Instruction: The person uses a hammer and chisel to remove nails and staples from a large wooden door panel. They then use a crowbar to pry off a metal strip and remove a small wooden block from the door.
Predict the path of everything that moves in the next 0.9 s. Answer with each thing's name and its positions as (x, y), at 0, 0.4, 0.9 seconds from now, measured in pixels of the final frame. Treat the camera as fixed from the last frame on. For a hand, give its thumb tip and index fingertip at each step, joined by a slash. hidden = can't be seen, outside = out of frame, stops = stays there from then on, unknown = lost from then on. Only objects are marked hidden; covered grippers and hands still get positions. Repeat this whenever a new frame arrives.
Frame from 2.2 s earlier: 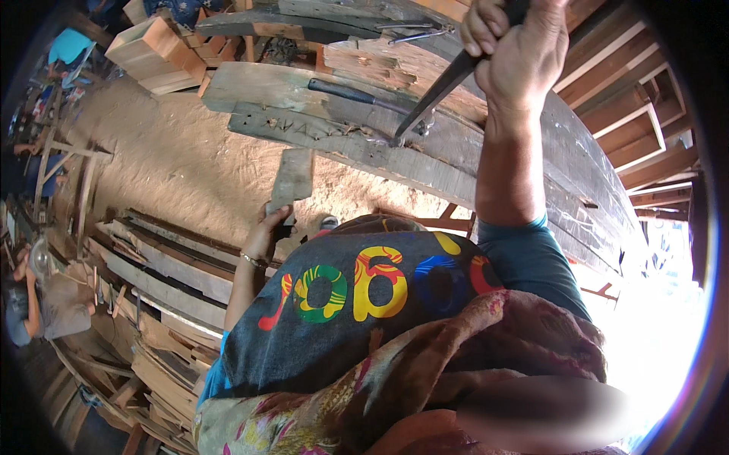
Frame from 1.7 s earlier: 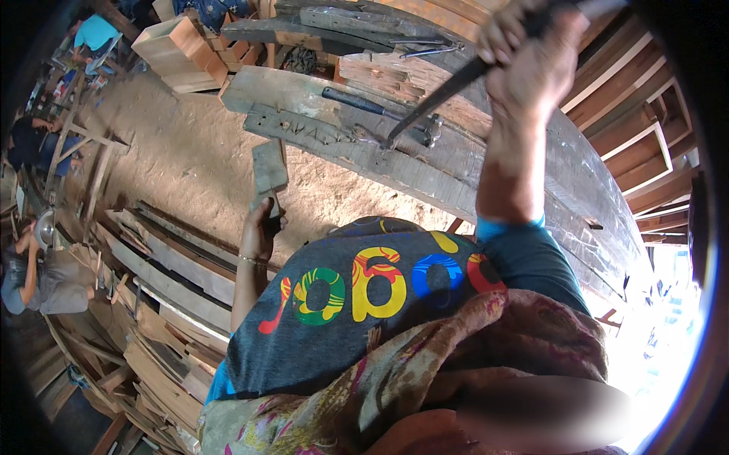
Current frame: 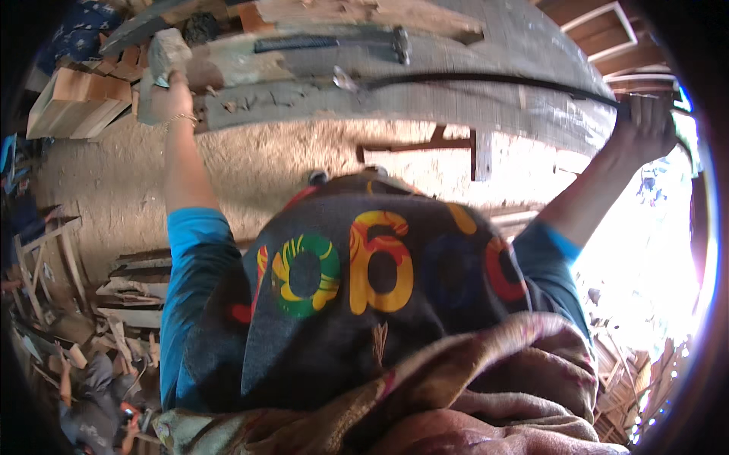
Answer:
long black crowbar: (507, 80) (515, 103) (521, 81)

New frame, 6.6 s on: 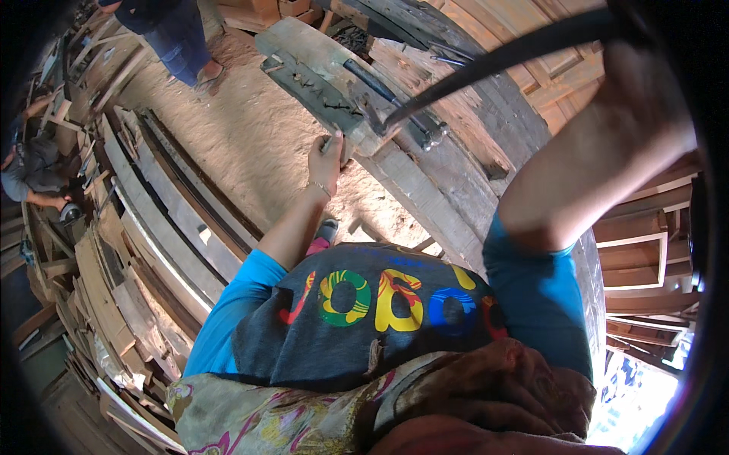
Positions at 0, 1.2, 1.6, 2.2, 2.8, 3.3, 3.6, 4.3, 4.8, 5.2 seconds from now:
long black crowbar: (490, 65) (463, 68) hidden hidden (518, 246) (537, 297) (531, 307) (526, 290) (543, 269) (419, 34)
small wooden block: (367, 136) (377, 137) (376, 129) (366, 133) (403, 128) (524, 155) (512, 157) (475, 192) stops
left hand: (342, 130)/(340, 141) (348, 120)/(339, 125) (345, 120)/(336, 124) (342, 119)/(336, 125) (368, 114)/(359, 118) (517, 130)/(500, 132) (497, 129)/(482, 136) (480, 161)/(478, 125) (335, 181)/(321, 162) (298, 197)/(290, 179)

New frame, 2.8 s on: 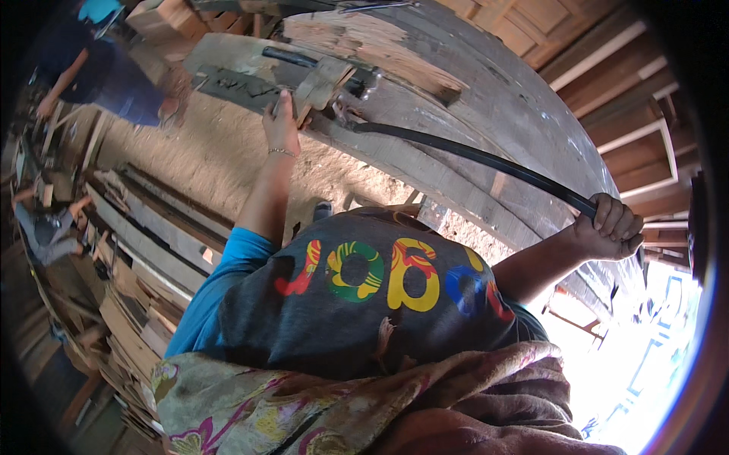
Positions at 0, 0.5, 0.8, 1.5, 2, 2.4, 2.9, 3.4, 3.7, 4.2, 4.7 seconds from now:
long black crowbar: (484, 158) (519, 205) (517, 220) (507, 202) (499, 164) (211, 7) (300, 24) (366, 49) (398, 66) (422, 100) (407, 181)
small wooden block: (321, 86) (465, 66) (454, 73) (427, 121) stops
left hand: (285, 88)/(285, 96) (450, 46)/(436, 55) (429, 53)/(419, 67) (418, 88)/(402, 54) (281, 161)/(263, 149) (270, 190)/(258, 177) (224, 228)/(224, 231) (187, 81)/(196, 84) (203, 58)/(214, 70) (211, 65)/(213, 83) (215, 52)/(205, 49)
right hand: (643, 232)/(623, 239) (637, 289)/(617, 296) (616, 298)/(602, 306) (621, 275)/(603, 283) (675, 270)/(650, 259) unknown

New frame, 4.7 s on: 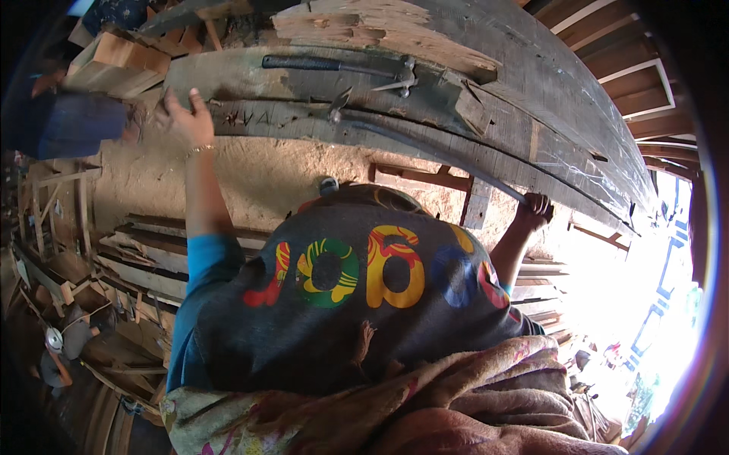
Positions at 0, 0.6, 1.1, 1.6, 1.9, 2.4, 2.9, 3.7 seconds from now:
long black crowbar: (444, 156) (454, 160) (456, 146) (458, 115) (463, 123) (462, 158) (471, 150) (475, 145)
left hand: (200, 88)/(184, 88) (196, 81)/(187, 77) (197, 104)/(207, 108) (206, 103)/(218, 108) (205, 103)/(213, 104) (199, 106)/(208, 109) stops
right hand: (555, 204)/(545, 211) (596, 234)/(584, 227) unknown

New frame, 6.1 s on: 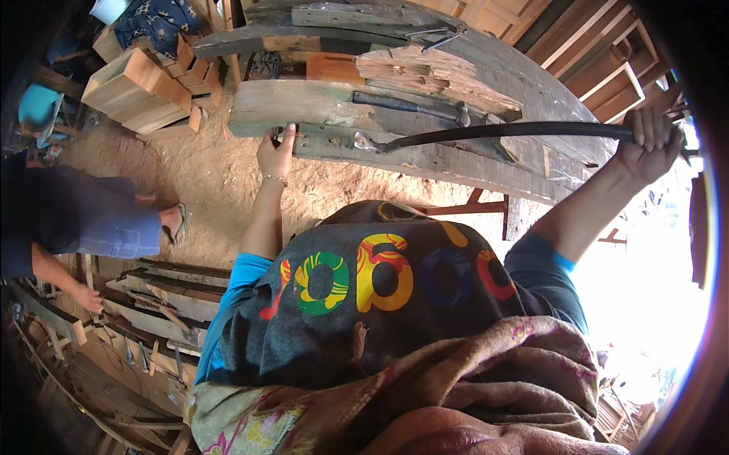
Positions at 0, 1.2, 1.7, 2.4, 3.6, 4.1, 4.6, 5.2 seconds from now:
long black crowbar: (513, 129) (466, 194) (501, 170) (475, 58) (595, 188) (549, 109) (542, 117) (542, 117)
long rusty nails: (457, 137) (457, 137) (457, 137) (457, 137) (457, 137) (457, 137) (450, 134) (515, 134)
left hand: (286, 128)/(283, 132) (350, 138)/(347, 125) (254, 77)/(265, 74) (228, 133)/(239, 130) (316, 76)/(329, 89) (331, 142)/(342, 149) (438, 144)/(433, 132) (499, 148)/(494, 152)

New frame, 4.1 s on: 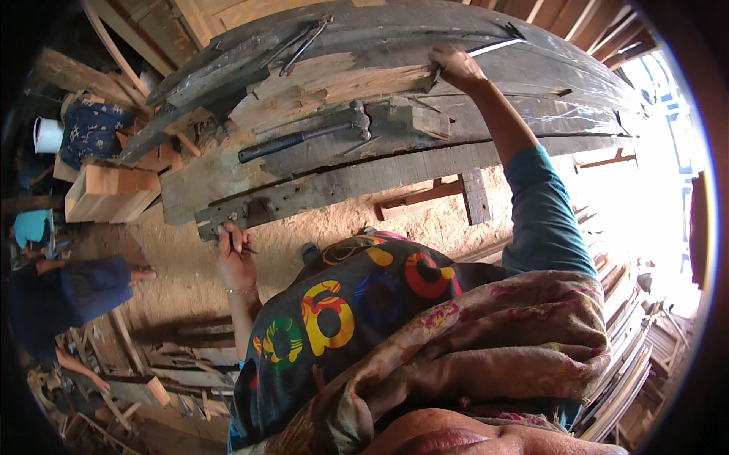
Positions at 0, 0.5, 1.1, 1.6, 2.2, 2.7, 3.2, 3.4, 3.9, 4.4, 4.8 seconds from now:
long rusty nails: (360, 146) (355, 142) (405, 122) (466, 233) (540, 198) hidden hidden hidden hidden (594, 231) (598, 226)
left hand: (219, 226)/(231, 227) (350, 156)/(341, 146) (397, 146)/(394, 153) (456, 237)/(462, 235) (529, 207)/(532, 194) (548, 161)/(558, 128) (594, 171)/(601, 139) (609, 169)/(618, 143) (606, 165)/(606, 146) (618, 166)/(621, 149) (622, 159)/(627, 143)
right hand: (438, 63)/(433, 56) (449, 118)/(448, 113) (471, 211)/(466, 203) (471, 237)/(463, 233) (540, 196)/(530, 194) (514, 292)/(510, 296) (523, 304)/(516, 307) (529, 300)/(522, 303) (563, 283)/(558, 286) (589, 228)/(587, 230) (594, 224)/(594, 223)

